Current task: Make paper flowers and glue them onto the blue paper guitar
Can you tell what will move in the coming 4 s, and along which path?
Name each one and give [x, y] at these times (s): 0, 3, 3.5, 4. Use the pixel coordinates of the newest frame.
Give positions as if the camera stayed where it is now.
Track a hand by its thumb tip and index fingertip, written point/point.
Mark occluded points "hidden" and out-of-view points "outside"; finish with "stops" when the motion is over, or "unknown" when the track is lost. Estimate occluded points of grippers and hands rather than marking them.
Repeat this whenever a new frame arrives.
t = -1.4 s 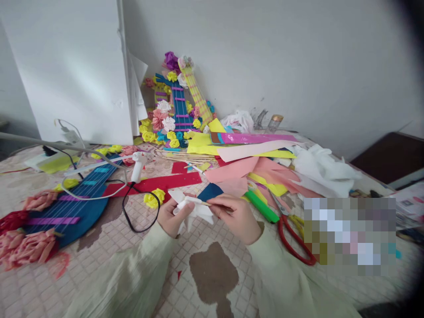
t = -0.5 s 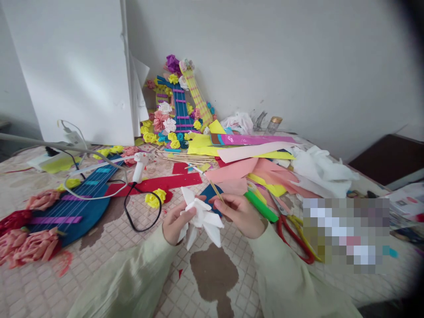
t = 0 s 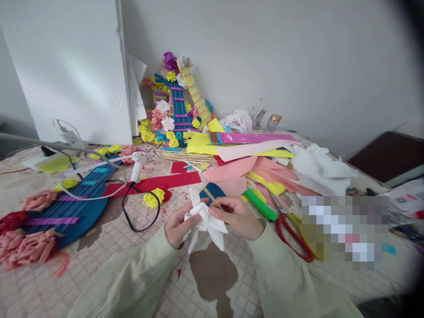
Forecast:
white paper flower: [204, 221] [200, 236] [200, 220] [202, 229]
thin wooden stick: [211, 195] [205, 194] [203, 190] [213, 193]
right hand: [211, 211]/[210, 216] [206, 209]/[212, 211] [206, 208]/[212, 210] [208, 202]/[212, 204]

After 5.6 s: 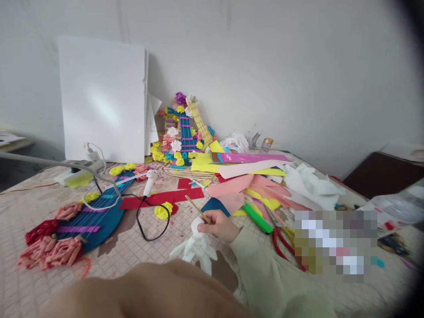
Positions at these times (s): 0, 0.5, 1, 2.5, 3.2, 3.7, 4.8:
white paper flower: [197, 246] hidden hidden [201, 228] [201, 230] [204, 233] [207, 233]

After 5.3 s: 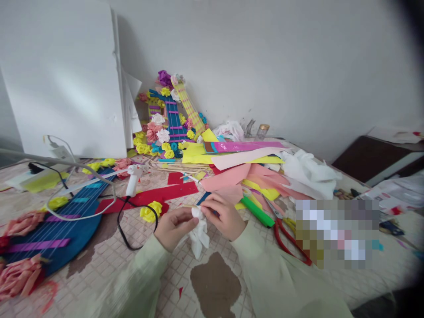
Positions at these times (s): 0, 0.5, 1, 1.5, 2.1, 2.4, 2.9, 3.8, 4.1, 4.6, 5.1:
white paper flower: [199, 232] [196, 233] [193, 233] [194, 234] [196, 235] [195, 232] [194, 229] [197, 231] [198, 218] [198, 217] [204, 211]
thin wooden stick: hidden [203, 212] [190, 211] [190, 213] [193, 217] [192, 214] [198, 214] [199, 211] hidden hidden hidden
white hot glue gun: [132, 179] [132, 179] [132, 179] [132, 179] [132, 179] [132, 179] [132, 179] [132, 179] [132, 179] [132, 174] [160, 171]
left hand: [198, 221]/[199, 214] [198, 221]/[199, 217] [193, 215]/[195, 213] [194, 215]/[194, 213] [196, 219]/[197, 215] [196, 219]/[195, 208] [197, 223]/[196, 216] [193, 215]/[196, 216] [139, 187]/[137, 185] [138, 178]/[135, 177] [174, 175]/[168, 183]
right hand: [205, 210]/[199, 210] [203, 215]/[202, 214] [202, 213]/[198, 215] [201, 215]/[197, 214] [200, 220]/[199, 220] [203, 215]/[198, 216] [204, 215]/[199, 216] [206, 213]/[202, 218] [212, 205]/[208, 209] [212, 204]/[209, 209] [216, 199]/[214, 206]

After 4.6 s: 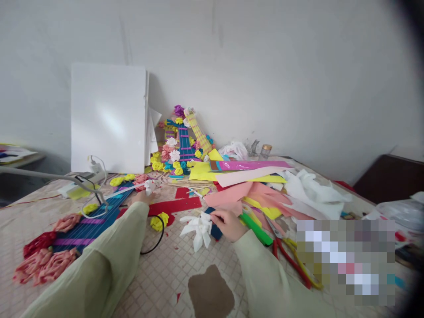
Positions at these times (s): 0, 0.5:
white hot glue gun: [148, 187] [170, 185]
left hand: [152, 191]/[150, 190] [181, 189]/[176, 196]

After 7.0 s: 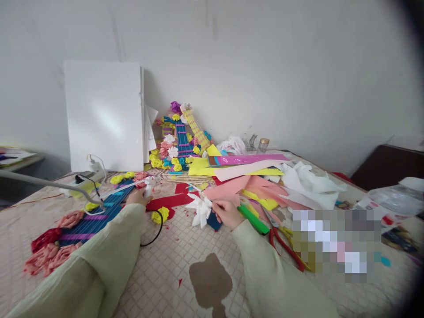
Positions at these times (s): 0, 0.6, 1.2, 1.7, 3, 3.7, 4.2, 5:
white paper flower: [201, 208] [198, 211] [193, 222] [192, 224] [189, 223] [184, 223] [180, 222] [180, 221]
thin wooden stick: hidden hidden [211, 211] [208, 215] [203, 217] [196, 215] stops
left hand: [153, 193]/[149, 192] [184, 218]/[175, 202] [202, 226]/[202, 221] [199, 227]/[199, 222] [200, 229]/[198, 228] [197, 224]/[197, 224] [191, 218]/[191, 219] [191, 221]/[191, 220]
right hand: [211, 204]/[214, 213] [211, 203]/[214, 212] [207, 213]/[206, 220] [205, 216]/[202, 220] [203, 218]/[200, 219] [201, 220]/[197, 219] [201, 219]/[200, 224] [203, 216]/[200, 221]

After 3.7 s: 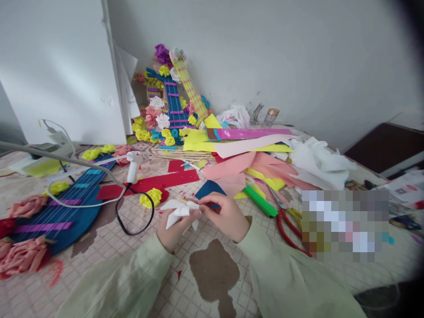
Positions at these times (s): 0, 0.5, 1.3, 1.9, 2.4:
white paper flower: [181, 211] [175, 209] [175, 208] [164, 201] [193, 231]
thin wooden stick: [195, 201] [195, 202] [195, 200] [207, 184] [206, 199]
left hand: [198, 212]/[196, 211] [189, 204]/[189, 204] [189, 208]/[189, 206] [172, 195]/[172, 193] [206, 240]/[203, 212]
right hand: [202, 207]/[197, 206] [202, 205]/[200, 210] [205, 202]/[201, 208] [212, 196]/[210, 197] [200, 215]/[197, 208]

